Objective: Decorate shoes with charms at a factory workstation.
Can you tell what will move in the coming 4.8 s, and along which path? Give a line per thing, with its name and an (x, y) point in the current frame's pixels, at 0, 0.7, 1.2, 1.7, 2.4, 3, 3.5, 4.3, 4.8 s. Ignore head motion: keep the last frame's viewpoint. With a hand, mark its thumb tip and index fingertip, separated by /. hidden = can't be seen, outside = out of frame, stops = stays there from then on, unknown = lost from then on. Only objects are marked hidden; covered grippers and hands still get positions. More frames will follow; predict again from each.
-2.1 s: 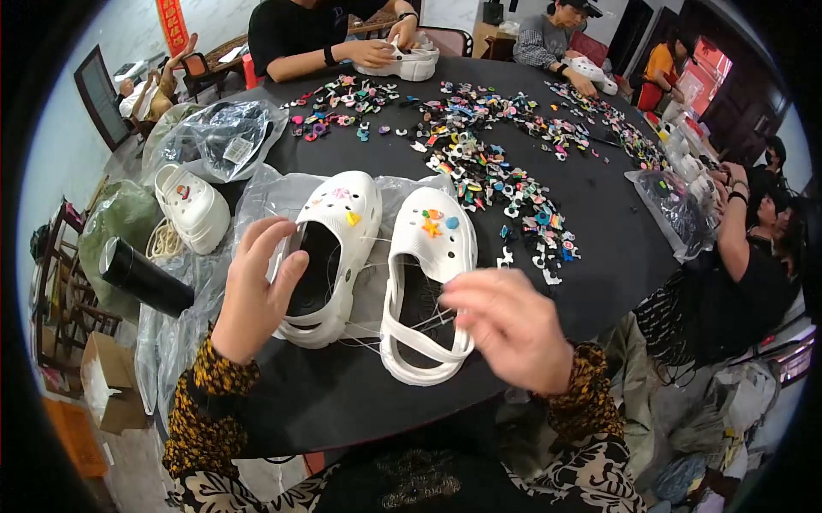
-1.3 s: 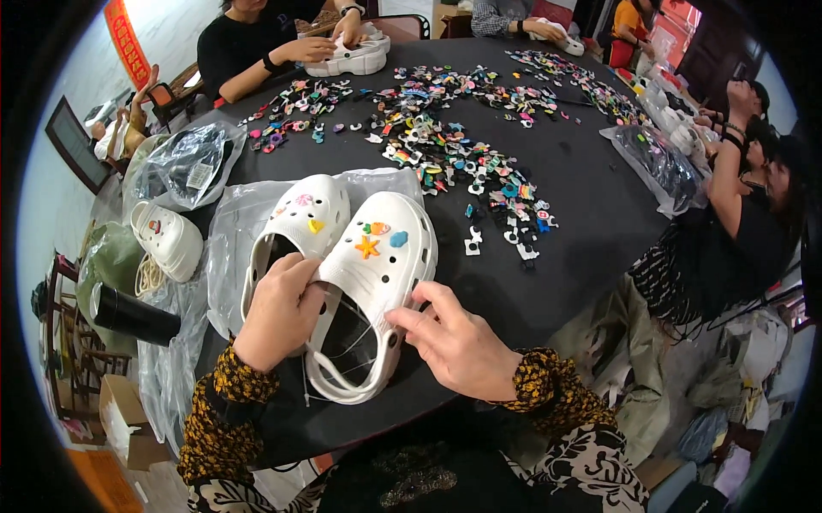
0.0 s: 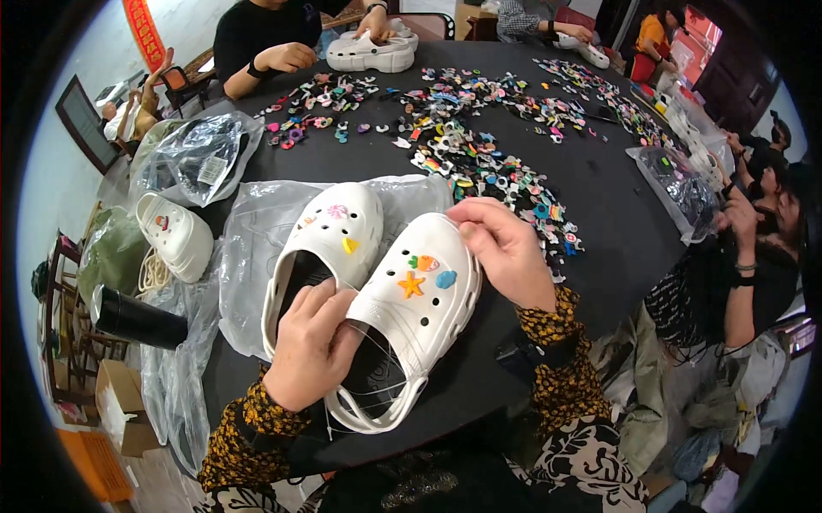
blue and green shoe charm: hidden hidden hidden hidden (455, 277) (460, 300) (454, 308) (445, 304) (465, 309)
left hand: (351, 325)/(356, 298) (349, 325)/(349, 295) (345, 323)/(345, 292) (342, 322)/(343, 291) (351, 319)/(345, 278) (373, 364)/(382, 344) (386, 345)/(386, 321) (408, 328)/(421, 309) (418, 328)/(428, 300)

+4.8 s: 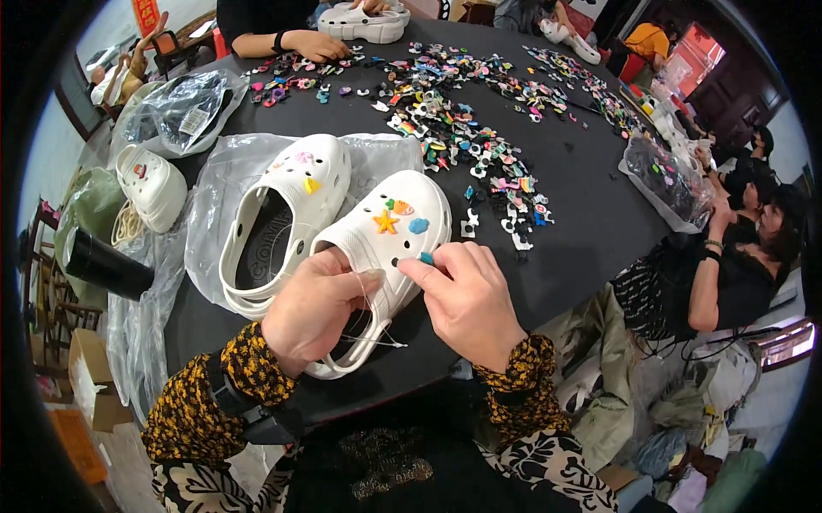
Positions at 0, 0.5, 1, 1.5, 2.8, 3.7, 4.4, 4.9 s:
blue and green shoe charm: (426, 259) (420, 267) hidden hidden (464, 264) (467, 269) (473, 263) (436, 253)
left hand: (378, 276)/(390, 251) (378, 281)/(392, 257) (387, 280)/(399, 253) (386, 286)/(394, 255) (388, 416)/(406, 404) (395, 420)/(416, 412) (388, 357)/(394, 356) (334, 280)/(332, 261)
right hand: (433, 284)/(408, 261) (427, 292)/(404, 267) (432, 291)/(406, 267) (437, 288)/(412, 260) (478, 273)/(459, 250) (478, 276)/(462, 257) (483, 270)/(471, 243) (449, 263)/(447, 239)

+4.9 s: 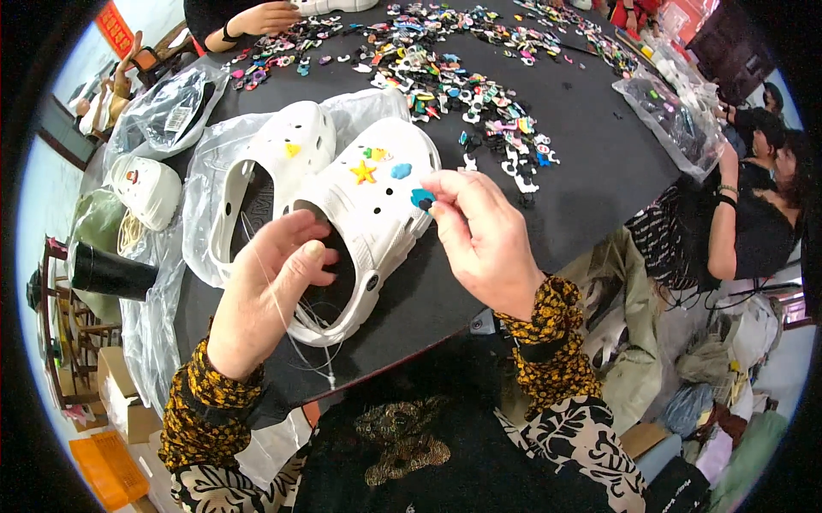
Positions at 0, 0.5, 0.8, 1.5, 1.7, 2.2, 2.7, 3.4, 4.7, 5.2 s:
blue and green shoe charm: (423, 199) (397, 207) (395, 215) stops
left hand: (314, 240)/(317, 223) (363, 217)/(375, 203) (377, 227)/(386, 212) (383, 240)/(385, 228) (380, 236)/(384, 224) (377, 239)/(380, 212) (371, 235)/(375, 209) (381, 240)/(387, 214) (229, 207)/(254, 194) (275, 166)/(277, 192)
right hand: (439, 209)/(431, 183) (412, 219)/(406, 200) (407, 230)/(404, 209) (421, 245)/(398, 215) (423, 253)/(397, 220) (426, 232)/(399, 215) (409, 219)/(407, 199) (403, 228)/(388, 203) (455, 196)/(447, 182) (481, 194)/(475, 179)

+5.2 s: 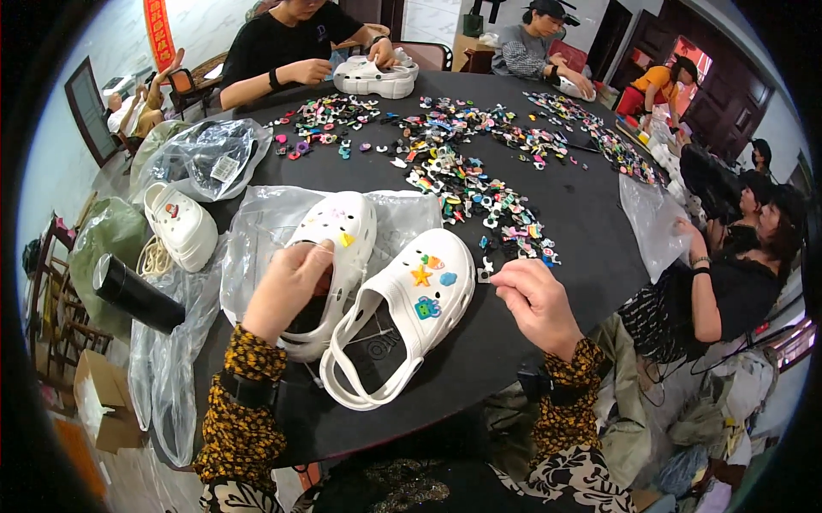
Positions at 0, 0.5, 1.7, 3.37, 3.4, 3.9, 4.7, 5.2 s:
white clog with lollipop charm: (324, 262) (321, 246) (340, 251) (351, 239) (351, 239) (351, 238) (349, 243) (346, 245)
left hand: (328, 246)/(323, 268) (324, 256)/(317, 270) (355, 277)/(353, 281) (347, 277)/(359, 244) (347, 276)/(359, 244) (344, 276)/(357, 243) (352, 282)/(367, 251) (354, 284)/(369, 255)
right hand: (501, 292)/(498, 280) (495, 296)/(489, 287) (470, 304)/(462, 293) (479, 264)/(472, 246) (477, 264)/(471, 246) (471, 260)/(466, 245) (417, 236)/(401, 209) (403, 230)/(387, 207)

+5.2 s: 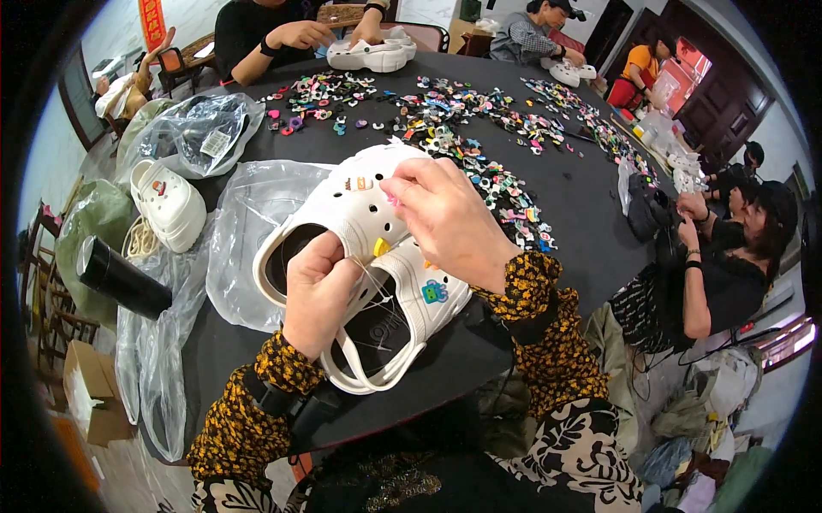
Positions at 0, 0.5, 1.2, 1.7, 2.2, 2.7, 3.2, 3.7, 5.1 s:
white clog with lollipop charm: (344, 223) (346, 220) (350, 222) (354, 221) (355, 221) (355, 221) (345, 222) (344, 229) (354, 241)
dark blue and teal shoe charm: hidden hidden hidden hidden hidden hidden (385, 203) (390, 207) (397, 231)
right hand: (407, 209)/(392, 184) (415, 206)/(403, 185) (507, 202)/(501, 188) (530, 209)/(525, 202) (500, 223)/(496, 220) (489, 221)/(484, 215) (398, 212)/(395, 197) (407, 215)/(400, 201) (424, 258)/(411, 232)

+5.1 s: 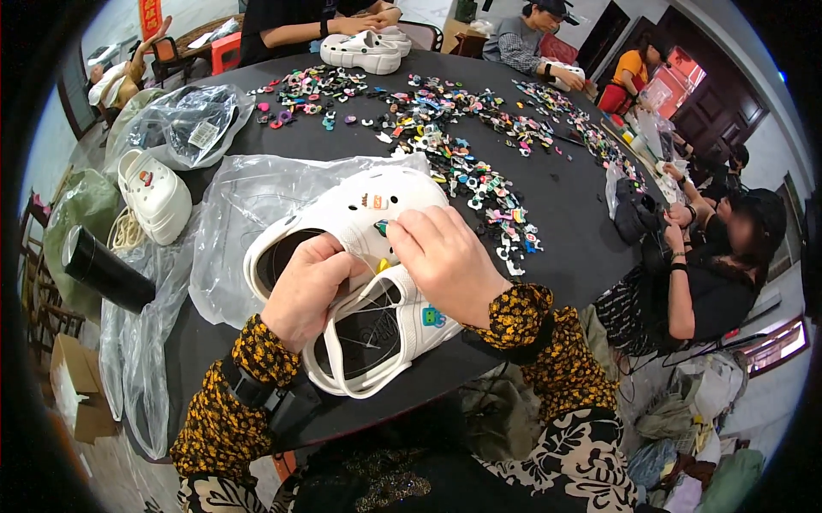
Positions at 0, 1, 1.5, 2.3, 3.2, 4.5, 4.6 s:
white clog with starfish charm: (397, 317) (397, 317) (397, 317) (415, 291) (336, 219) (348, 242) (343, 241)
white clog with lollipop charm: (339, 236) (331, 238) (339, 231) (333, 227) (260, 185) (255, 219) (251, 219)
blue and green shoe charm: (433, 317) (433, 317) (433, 317) (452, 300) (359, 213) (376, 231) (372, 230)
dark blue and teal shoe charm: (383, 227) (376, 225) (371, 222) (353, 216) (261, 165) (263, 181) (260, 182)
clear plastic bag: (301, 244) (301, 244) (301, 244) (301, 244) (340, 246) (301, 243) (298, 241)
left hand: (359, 265)/(379, 251) (359, 257)/(371, 249) (367, 310)/(337, 279) (342, 281)/(320, 288) (257, 229)/(257, 241) (203, 240)/(195, 240) (202, 240)/(193, 238)
right hand: (409, 255)/(397, 228) (441, 237)/(415, 224) (501, 269)/(487, 246) (489, 309)/(484, 291) (488, 311)/(483, 294) (388, 259)/(398, 251) (383, 255)/(393, 248)

